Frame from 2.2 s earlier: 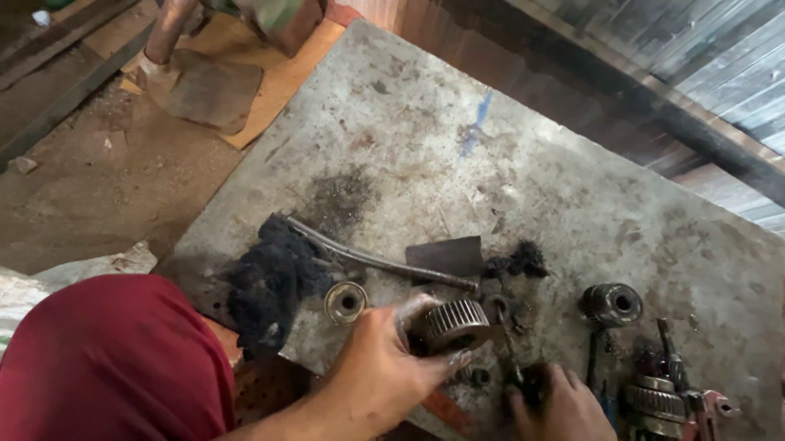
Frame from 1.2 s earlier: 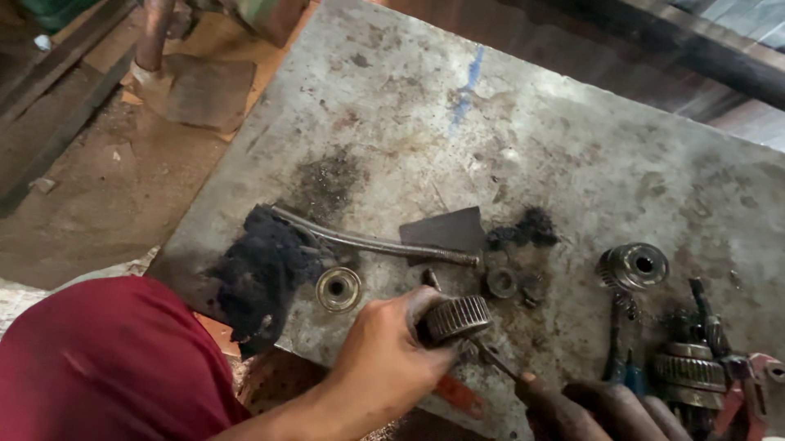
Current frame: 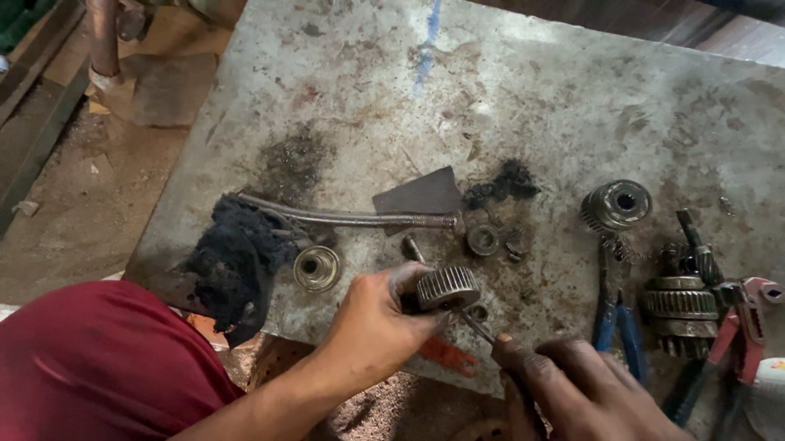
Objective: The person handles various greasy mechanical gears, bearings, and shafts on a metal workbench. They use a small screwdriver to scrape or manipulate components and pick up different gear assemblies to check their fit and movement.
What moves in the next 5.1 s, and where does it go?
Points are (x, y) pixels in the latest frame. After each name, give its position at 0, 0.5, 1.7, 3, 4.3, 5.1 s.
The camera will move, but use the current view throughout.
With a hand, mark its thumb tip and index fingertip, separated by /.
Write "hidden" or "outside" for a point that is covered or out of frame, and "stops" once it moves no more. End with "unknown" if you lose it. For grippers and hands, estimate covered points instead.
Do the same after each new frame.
toothed steel gear with centre bore: (446, 289) (456, 304) (452, 293) (450, 287) (451, 289) (456, 288)
right hand: (520, 386)/(506, 348) (534, 389)/(522, 354) (515, 393)/(503, 352) (501, 382)/(498, 345) (517, 387)/(506, 339) (499, 377)/(494, 334)

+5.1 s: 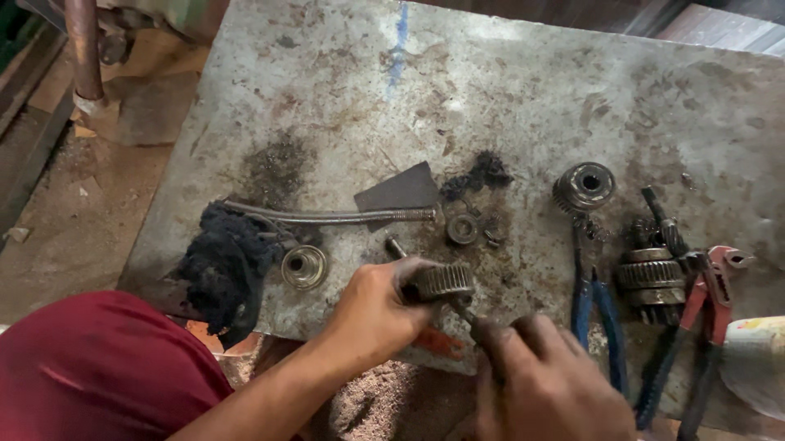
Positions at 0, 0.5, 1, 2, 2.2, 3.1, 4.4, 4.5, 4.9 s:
toothed steel gear with centre bore: (442, 282) (442, 288) (437, 284) (449, 301) (449, 299) (451, 291) (425, 272) (426, 279) (443, 291)
small screwdriver: (475, 321) (488, 327) (467, 329) (487, 333) (479, 335) (486, 331) (522, 319) (510, 318) hidden
left hand: (437, 308)/(446, 277) (432, 308)/(442, 286) (434, 307)/(444, 276) (437, 317)/(452, 294) (434, 319)/(450, 302) (442, 317)/(448, 297) (433, 302)/(431, 267) (432, 314)/(425, 275) (440, 319)/(446, 288)
right hand: (487, 363)/(480, 323) (499, 351)/(497, 327) (481, 369)/(477, 331) (493, 359)/(491, 334) (492, 373)/(488, 343) (493, 361)/(499, 329) (527, 340)/(547, 318) (518, 339)/(542, 304) (491, 296)/(479, 283)

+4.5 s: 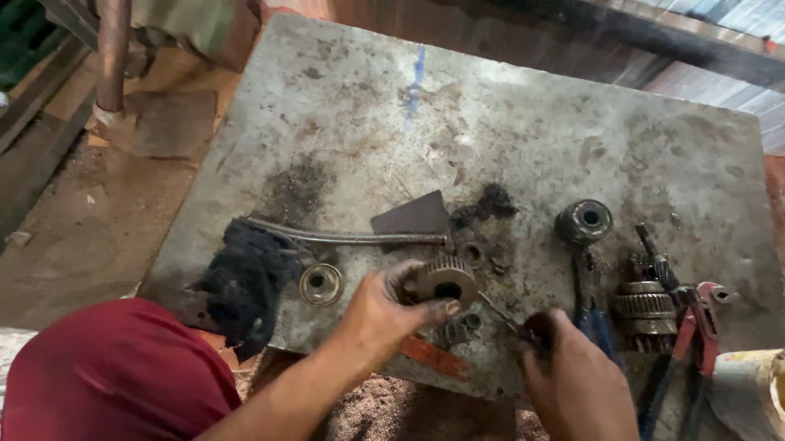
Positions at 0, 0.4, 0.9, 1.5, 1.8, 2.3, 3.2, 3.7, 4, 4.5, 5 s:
toothed steel gear with centre bore: (446, 284) (463, 296) (467, 322) (435, 338) (436, 325) (439, 332) hidden hidden hidden hidden (438, 343)
small screwdriver: (518, 328) hidden hidden hidden (488, 292) stops
left hand: (452, 317)/(444, 281) (465, 320)/(467, 293) (454, 339)/(471, 313) (451, 309)/(460, 315) (466, 322)/(471, 316) (465, 331)/(472, 314) (471, 348)/(472, 308) (476, 360)/(487, 327) (477, 355)/(488, 332) (478, 335)/(483, 332) (451, 300)/(462, 304)
right hand: (526, 347)/(549, 316) (508, 304)/(494, 292) (491, 321)/(471, 290) (509, 323)/(498, 280) (498, 318)/(501, 290) (489, 328)/(485, 314) (502, 329)/(503, 318) (518, 338)/(521, 322) (515, 341)/(518, 319) (502, 334)/(499, 323) (487, 315)/(480, 307)

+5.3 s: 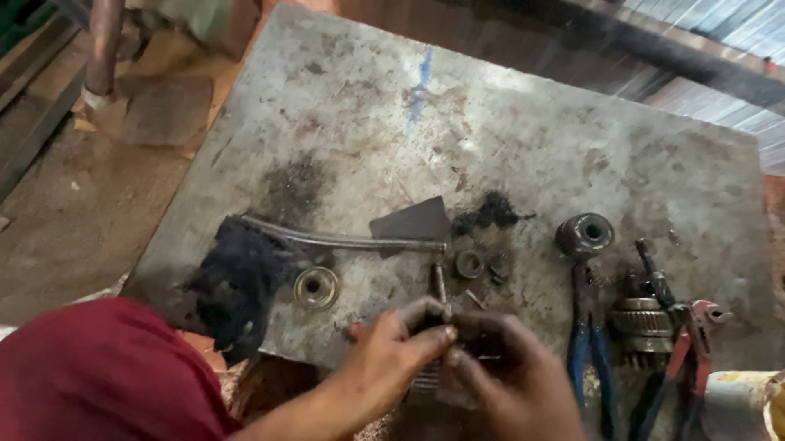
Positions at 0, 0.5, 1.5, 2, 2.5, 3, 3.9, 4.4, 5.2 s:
toothed steel gear with centre bore: (428, 371) (438, 359) (435, 323) (445, 324) (437, 311) (447, 313) (495, 353) (461, 325) (459, 320)
left hand: (447, 333)/(454, 341) (432, 312)/(444, 331) (416, 286)/(430, 284) (415, 300)/(434, 288) (416, 293)/(444, 283) (432, 308)/(453, 282) (445, 389)/(457, 336) (444, 381)/(455, 311) (454, 378)/(462, 325)
right hand: (458, 356)/(460, 319) (466, 342)/(469, 315) (471, 336)/(474, 327) (488, 337)/(489, 322) (486, 335)/(487, 323) (471, 339)/(470, 328) (504, 360)/(512, 311) (494, 342)/(492, 312) (500, 342)/(492, 313)

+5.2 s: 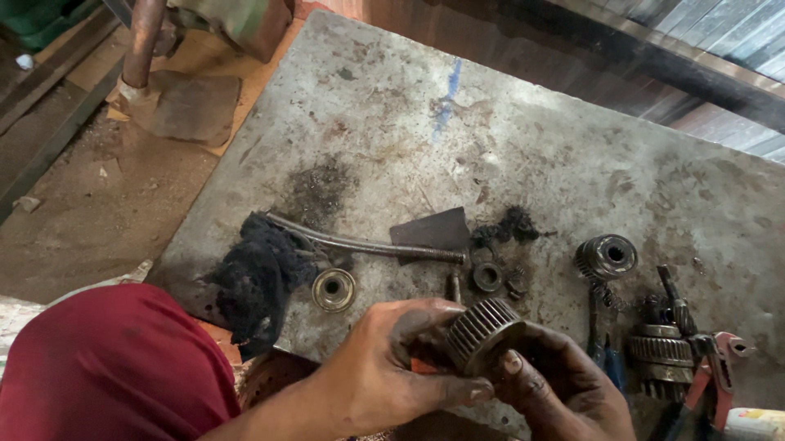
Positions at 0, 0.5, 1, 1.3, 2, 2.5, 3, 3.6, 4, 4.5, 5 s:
toothed steel gear with centre bore: (483, 336) (481, 334) (477, 341) (480, 341) (490, 353) (486, 344) (428, 322) (426, 335) (427, 329) (429, 325) (439, 331)
left hand: (481, 395)/(491, 341) (479, 392)/(488, 343) (484, 404)/(492, 344) (484, 399)/(491, 330) (479, 397)/(496, 334) (479, 395)/(490, 337) (457, 349)/(442, 327) (447, 369)/(436, 326) (450, 357)/(435, 325) (453, 348)/(437, 318) (461, 356)/(446, 329)
right hand: (521, 361)/(513, 331) (519, 356)/(515, 330) (514, 361)/(510, 334) (512, 361)/(504, 330) (505, 353)/(502, 328) (512, 359)/(502, 329) (537, 261)/(546, 240) (548, 231)/(552, 225) (555, 245)/(559, 226) (541, 225)/(543, 213) (508, 337)/(519, 321)

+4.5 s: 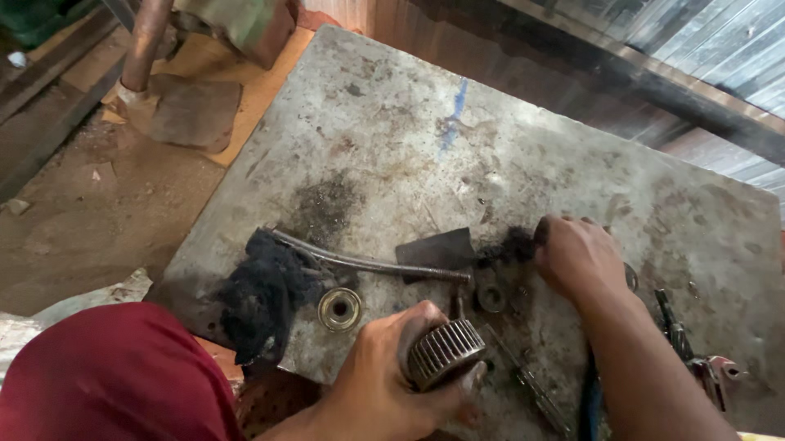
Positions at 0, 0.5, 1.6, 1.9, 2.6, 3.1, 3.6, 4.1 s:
toothed steel gear with centre bore: (445, 354) (456, 362) (466, 355) (484, 373) (492, 402) (494, 407) (483, 391) (487, 394)
left hand: (470, 379)/(452, 346) (479, 388)/(463, 360) (482, 412)/(479, 340) outside/(492, 366) outside/(506, 399) outside/(500, 406) outside/(498, 393) outside/(497, 412)
right hand: (546, 247)/(546, 235) (520, 366)/(531, 349) (521, 373)/(512, 341) (528, 376)/(518, 328) (552, 380)/(537, 335) (561, 386)/(571, 360) (507, 422)/(513, 411) (500, 426)/(501, 397)

